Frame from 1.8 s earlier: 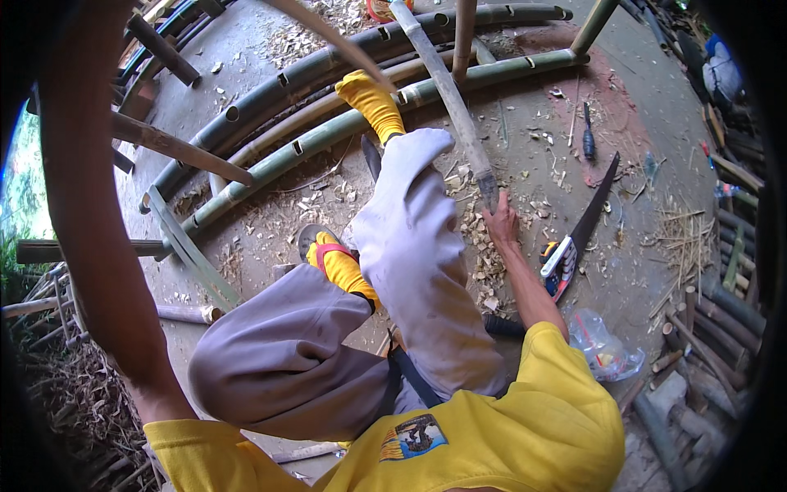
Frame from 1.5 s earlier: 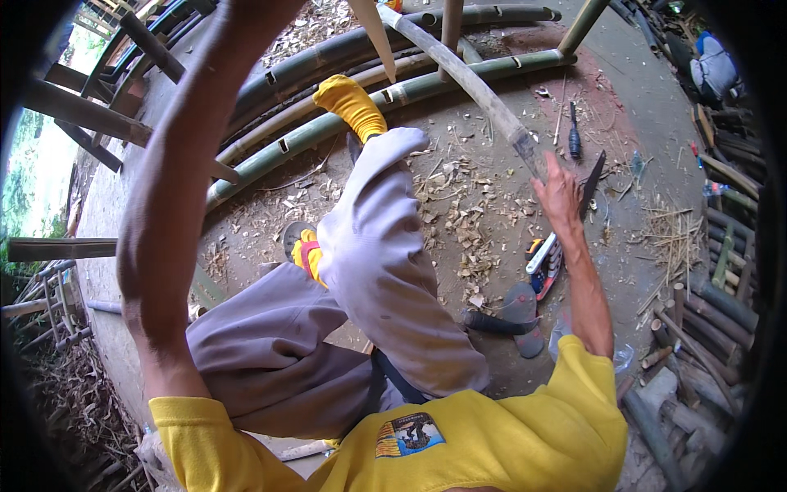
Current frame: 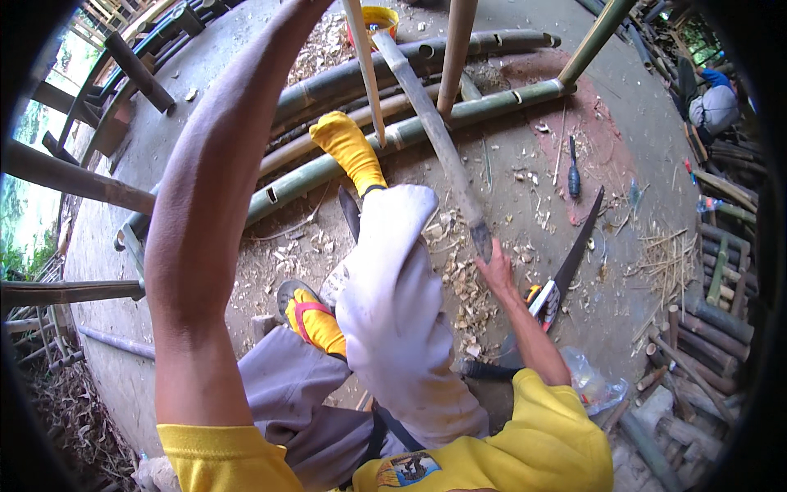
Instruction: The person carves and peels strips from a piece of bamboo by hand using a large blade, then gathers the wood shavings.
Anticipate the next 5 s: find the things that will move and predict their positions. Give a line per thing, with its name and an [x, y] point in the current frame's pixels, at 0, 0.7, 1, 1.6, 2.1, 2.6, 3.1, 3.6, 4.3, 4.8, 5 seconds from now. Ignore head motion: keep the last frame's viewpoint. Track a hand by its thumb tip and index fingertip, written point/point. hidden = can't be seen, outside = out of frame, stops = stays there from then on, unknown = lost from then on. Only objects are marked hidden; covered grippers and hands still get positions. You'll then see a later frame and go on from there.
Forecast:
wide split bamboo slat with grey outer skin: [429, 121] [437, 127] [449, 148] [620, 301] [134, 292] [146, 334] [155, 435] outside outside outside [230, 467]
machete with dark handle: [349, 212] [349, 212] [349, 212] [349, 212] [377, 226] [354, 229] [329, 275] [301, 277] [293, 294] [298, 281] [320, 267]
narrow pale bamboo slat with tapered tip: [364, 55] [370, 72] [344, 42] [410, 166] stops
right hand: [482, 259]/[494, 243] [477, 255]/[491, 238] [492, 296]/[508, 279] [494, 429]/[562, 401] [382, 297]/[400, 275] [374, 324]/[391, 294] [369, 370]/[381, 337] [355, 408]/[368, 371] [345, 398]/[358, 365] [351, 369]/[364, 341] [348, 354]/[360, 332]

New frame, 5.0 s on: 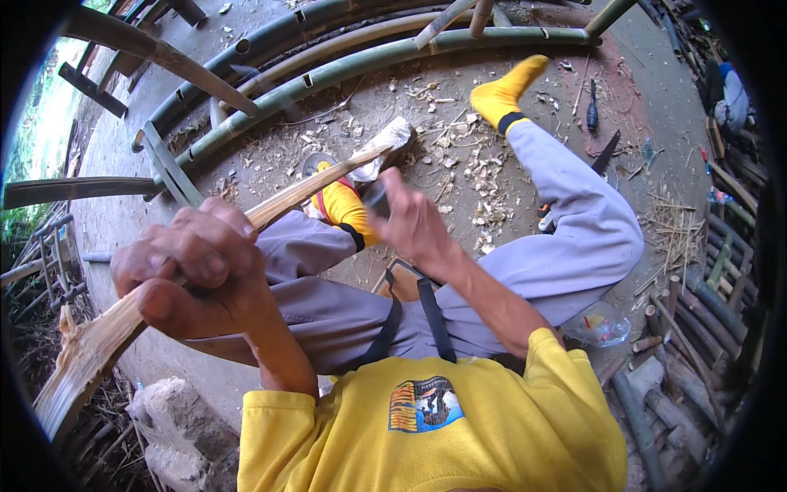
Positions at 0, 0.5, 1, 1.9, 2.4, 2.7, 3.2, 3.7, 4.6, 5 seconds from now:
wide split bamboo slat with grey outer skin: [246, 224] [290, 167] [274, 221] [325, 204] [301, 185] [311, 185] [286, 184] [162, 173] [167, 230] [177, 225]
machete with dark handle: [354, 138] [385, 136] [337, 127] [375, 142] [382, 138] [389, 139] [385, 137] [369, 125] [318, 112] [311, 116]
left hand: [142, 311]/[159, 265] [120, 265]/[165, 222] [215, 288]/[234, 225] [182, 399]/[218, 313] [126, 340]/[166, 294] [131, 348]/[163, 299] [89, 288]/[135, 281] [77, 236]/[88, 146] [166, 228]/[173, 188] [169, 220]/[184, 181]
right hand: [374, 212]/[389, 188] [402, 181]/[414, 171] [380, 224]/[397, 185] [387, 200]/[404, 183] [406, 191]/[417, 179] [404, 197]/[416, 184] [410, 192]/[419, 179] [396, 197]/[409, 178] [367, 205]/[389, 177] [360, 206]/[385, 174]

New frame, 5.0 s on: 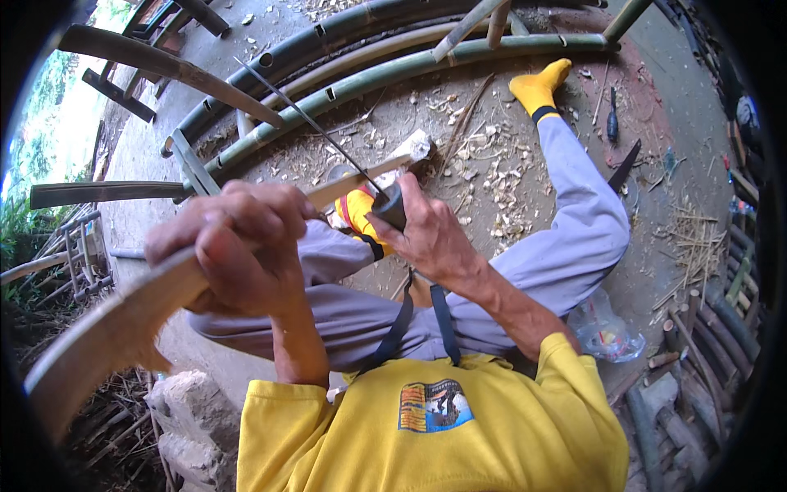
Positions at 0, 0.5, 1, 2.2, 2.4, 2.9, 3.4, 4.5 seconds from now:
wide split bamboo slat with grey outer skin: [209, 252] [184, 190] [217, 117] [279, 151] [286, 150] [270, 145] [283, 165] [265, 159]
machete with dark handle: [326, 138] [330, 126] [393, 126] [366, 131] [368, 144] [403, 141] [375, 138] [404, 157]
left hand: [202, 248]/[213, 220] [222, 143]/[241, 139] [291, 71]/[282, 68] [152, 146]/[170, 145] [156, 151]/[179, 161] [135, 138]/[159, 164] [118, 216]/[147, 206] [114, 171]/[139, 163]
right hand: [373, 220]/[397, 190] [411, 186]/[423, 154] [447, 153]/[450, 135] [402, 200]/[406, 187] [403, 191]/[410, 180] [421, 194]/[427, 186] [413, 208]/[421, 194] [424, 206]/[434, 193]

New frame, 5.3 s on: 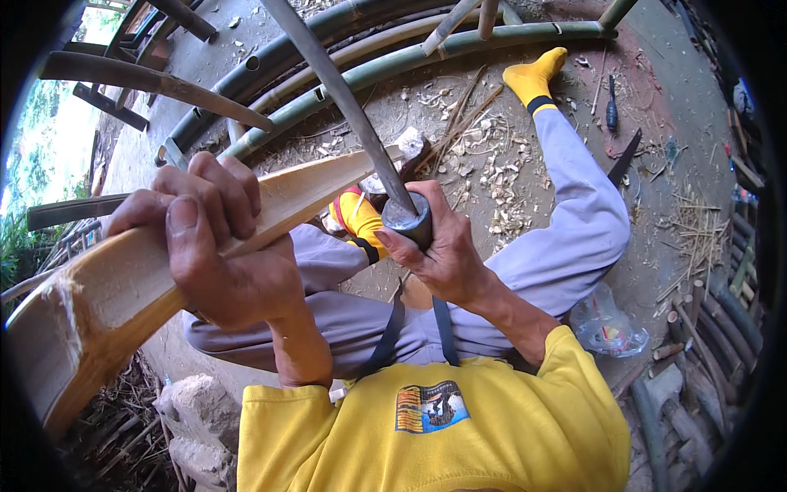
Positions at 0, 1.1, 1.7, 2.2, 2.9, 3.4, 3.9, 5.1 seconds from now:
wide split bamboo slat with grey outer skin: [252, 215] [282, 201] [298, 195] [281, 201] [311, 177] [295, 166] [298, 136] [295, 142]
machete with dark handle: [350, 111] [351, 141] [295, 162] [327, 160] [311, 152] [365, 136] [373, 135] [386, 140]
left hand: [195, 203]/[159, 205] [207, 204]/[154, 197] [191, 220]/[151, 208] [188, 229]/[165, 225] [206, 198]/[175, 192] [199, 171]/[171, 162] [207, 130]/[177, 104] [153, 117]/[134, 125]
right hand: [380, 232]/[401, 198] [379, 218]/[406, 200] [360, 235]/[385, 208] [369, 226]/[388, 204] [370, 221]/[391, 196] [391, 191]/[410, 183] [392, 204]/[408, 197] [400, 200]/[411, 191]

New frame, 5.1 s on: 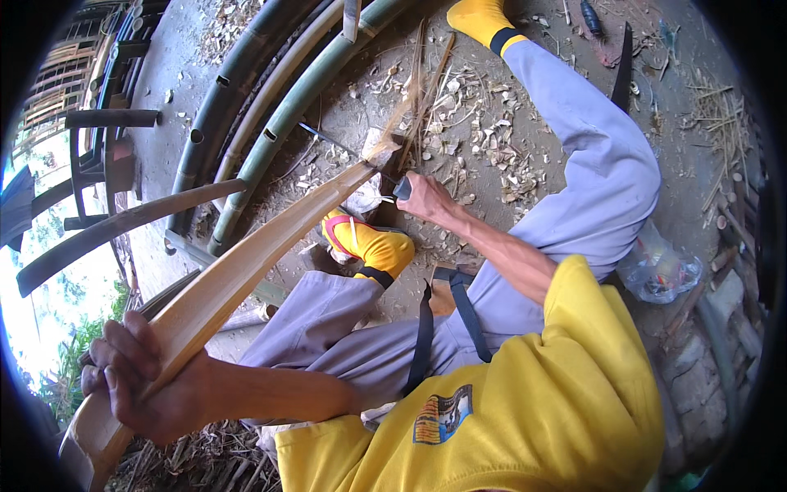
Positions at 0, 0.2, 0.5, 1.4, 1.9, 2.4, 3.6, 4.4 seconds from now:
wide split bamboo slat with grey outer skin: [219, 289] [225, 290] [224, 304] [216, 288] [210, 292] [194, 295] [171, 237] [212, 320]
machete with dark handle: [350, 154] [326, 185] [362, 227] [380, 159] [350, 159] [349, 161] [382, 138] [329, 174]
left hand: [113, 376]/[109, 376] [113, 377]/[106, 380] [130, 407]/[118, 406] [108, 357]/[118, 373] [113, 355]/[105, 360] [103, 358]/[86, 331] [322, 196]/[278, 176] [187, 323]/[181, 315]
right hand: [391, 209]/[400, 193] [393, 219]/[400, 203] [376, 255]/[378, 221] [410, 208]/[418, 192] [402, 211]/[403, 194] [401, 213]/[404, 193] [406, 194]/[418, 174] [387, 232]/[394, 212]

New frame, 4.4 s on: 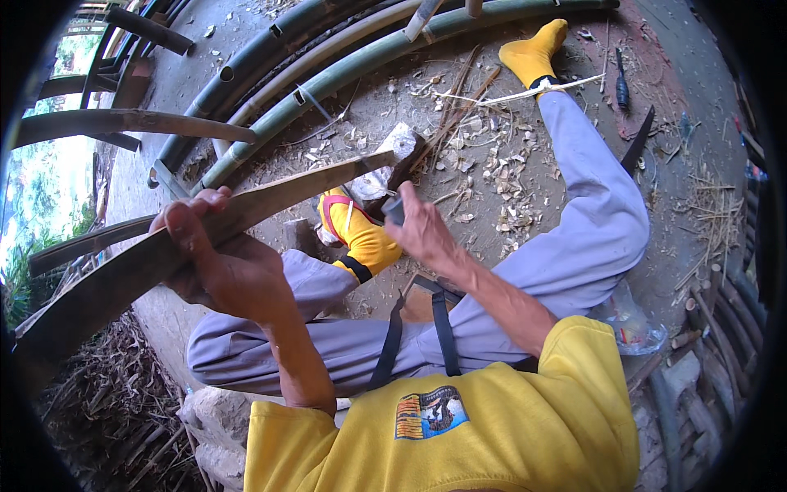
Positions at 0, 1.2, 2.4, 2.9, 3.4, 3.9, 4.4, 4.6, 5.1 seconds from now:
wide split bamboo slat with grey outer skin: [203, 230] [214, 203] [679, 50] hidden hidden hidden hidden hidden hidden
machete with dark handle: [350, 148] [391, 148] [404, 147] stops
dark bamboo pole with cut holes: [289, 52] [289, 52] [289, 52] outside [350, 10] [354, 6] [340, 3] [347, 2] [352, 0]
left hand: [174, 220]/[169, 213] [283, 183]/[252, 166] [366, 7]/outside [314, 33]/[310, 10] [285, 59]/[285, 32] [286, 55]/[288, 31] [279, 50]/[281, 26] [277, 52]/[281, 24] [281, 45]/[274, 21]
right hand: [390, 221]/[402, 203] [413, 202]/[426, 186] [640, 55]/[644, 53] outside outside outside outside outside outside

